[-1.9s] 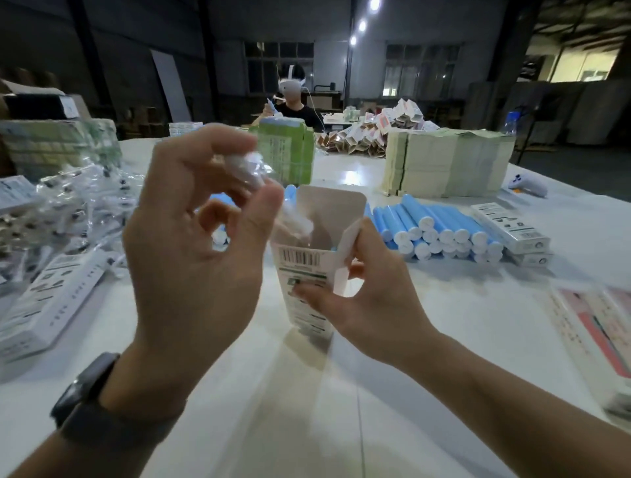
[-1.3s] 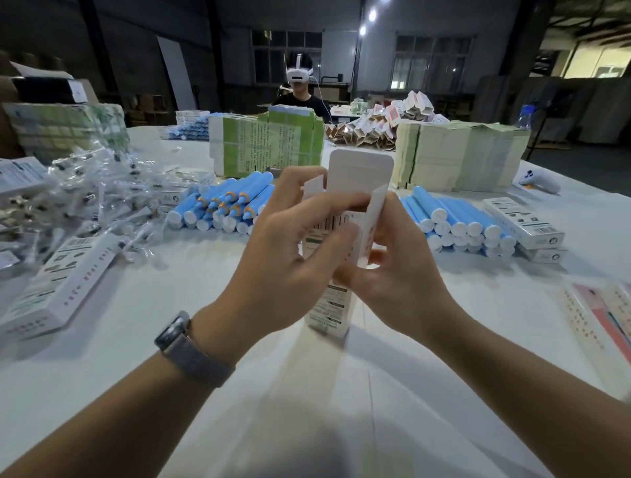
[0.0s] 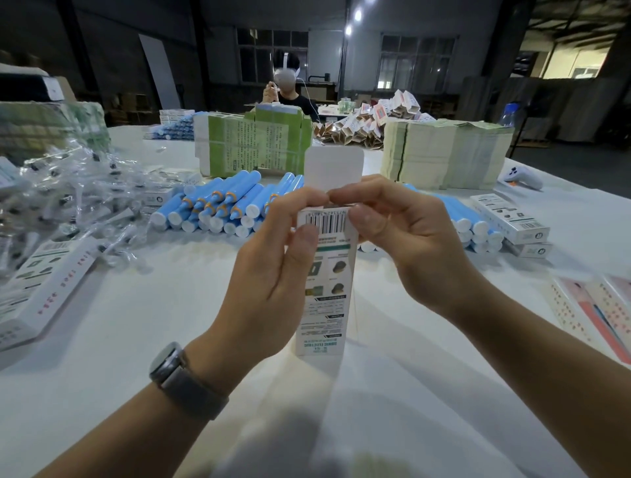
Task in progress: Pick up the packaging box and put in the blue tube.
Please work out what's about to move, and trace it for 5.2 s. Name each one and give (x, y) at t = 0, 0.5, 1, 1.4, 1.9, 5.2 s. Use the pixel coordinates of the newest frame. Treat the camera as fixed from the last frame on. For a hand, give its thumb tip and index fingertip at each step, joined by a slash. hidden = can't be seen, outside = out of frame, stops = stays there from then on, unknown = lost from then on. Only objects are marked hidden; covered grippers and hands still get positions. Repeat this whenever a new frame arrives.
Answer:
white and pink toothbrush box: (325, 276) (327, 275) (326, 277) (324, 278) (327, 279) outside
left hand: (310, 220)/(328, 195) (320, 228)/(331, 199) (319, 223)/(306, 187) (315, 223)/(324, 192) (321, 231)/(315, 192) unknown
right hand: (350, 205)/(331, 198) (349, 199)/(354, 138) (329, 211)/(340, 210) (318, 213)/(316, 188) (322, 207)/(321, 201) unknown

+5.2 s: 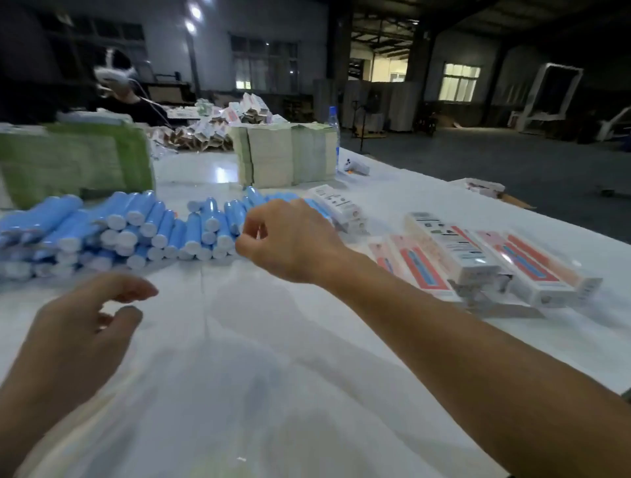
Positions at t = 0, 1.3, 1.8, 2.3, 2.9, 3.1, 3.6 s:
white and pink toothbrush box: hidden hidden outside (86, 303) (72, 321) (69, 319) (82, 315)

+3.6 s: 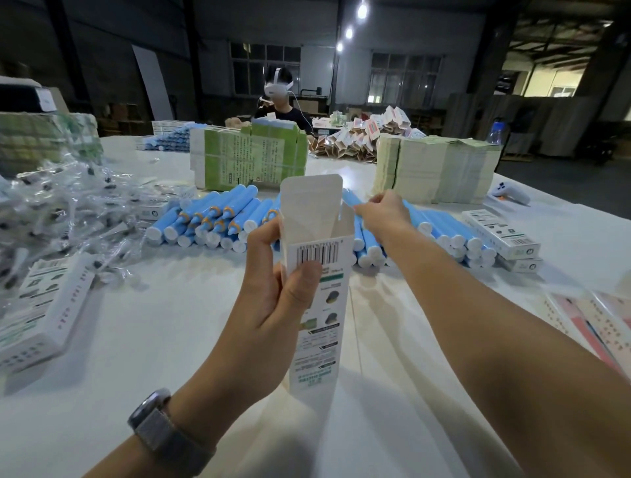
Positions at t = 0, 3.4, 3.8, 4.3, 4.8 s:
white and pink toothbrush box: (317, 307) (198, 330) (238, 329) (246, 330) (247, 320)
blue tube: (353, 201) (173, 262) (212, 250) (233, 245) hidden
plastic-wrapped brush head: hidden (149, 166) (297, 111) (260, 208) hidden
left hand: (314, 261)/(310, 226) (213, 305)/(252, 262) (245, 307)/(271, 266) (262, 300)/(274, 261) (268, 271)/(268, 217)
right hand: (360, 207)/(368, 206) (151, 169)/(150, 137) (306, 67)/(318, 41) (269, 164)/(258, 141) (256, 224)/(265, 229)

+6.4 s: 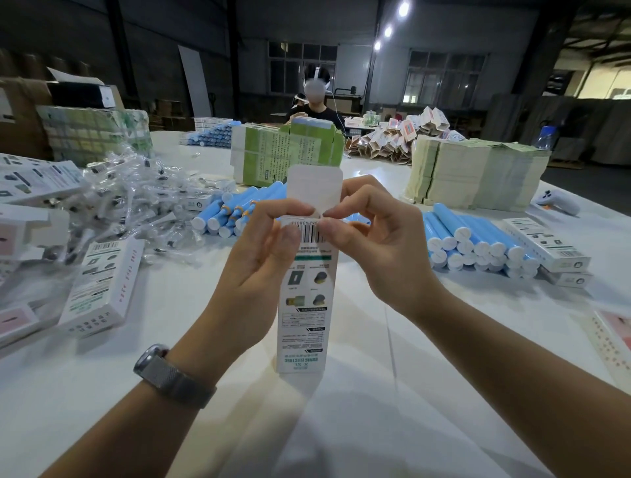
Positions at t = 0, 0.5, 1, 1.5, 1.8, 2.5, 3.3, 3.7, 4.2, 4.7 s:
left hand: (297, 225)/(313, 214) (299, 227)/(312, 220) (301, 228)/(307, 217) (299, 228)/(295, 188) (297, 229)/(295, 217) (294, 225)/(309, 218) (301, 226)/(308, 194) (287, 221)/(310, 210) (281, 211)/(297, 211) (283, 216)/(291, 226)
right hand: (324, 219)/(329, 218) (324, 221)/(331, 216) (326, 221)/(327, 214) (320, 216)/(322, 190) (322, 215)/(322, 216) (310, 229)/(315, 219) (316, 207)/(328, 218) (306, 211)/(310, 222) (301, 218)/(301, 211) (306, 225)/(297, 213)

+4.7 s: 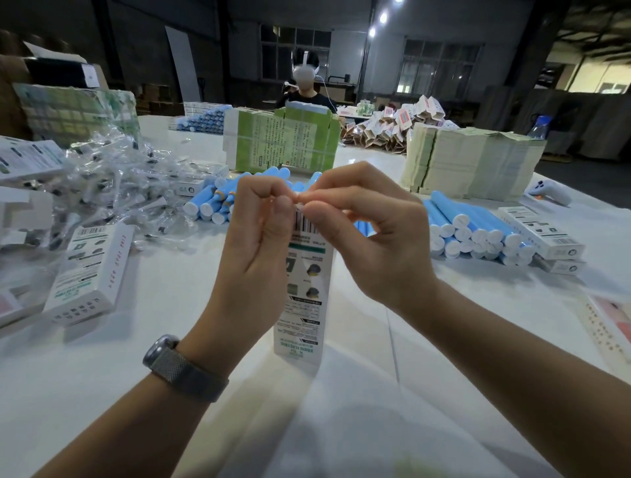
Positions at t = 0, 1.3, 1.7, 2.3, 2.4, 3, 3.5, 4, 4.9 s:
white and pink toothbrush box: (305, 278) hidden hidden outside stops
white and pink toothbrush box: hidden hidden hidden hidden hidden outside (74, 201) (345, 284) (325, 279)

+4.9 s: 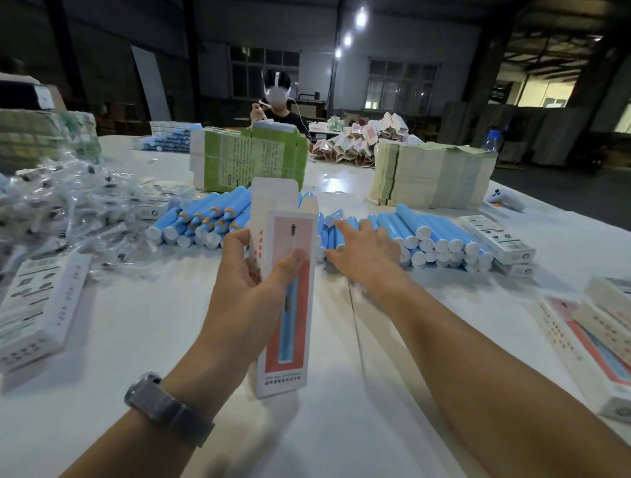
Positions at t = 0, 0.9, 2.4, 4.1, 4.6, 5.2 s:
white and pink toothbrush box: (286, 301) (289, 298) (300, 301) (174, 320) (164, 319) (153, 319)
blue tube: (353, 225) (356, 179) (324, 152) hidden hidden hidden
left hand: (294, 245)/(274, 235) (305, 257)/(284, 240) (315, 267)/(297, 248) (179, 302)/(196, 249) unknown
right hand: (329, 248)/(339, 227) (349, 189)/(347, 186) (292, 177)/(340, 86) (197, 178)/(197, 188) (140, 241)/(142, 240) (176, 189)/(163, 174)

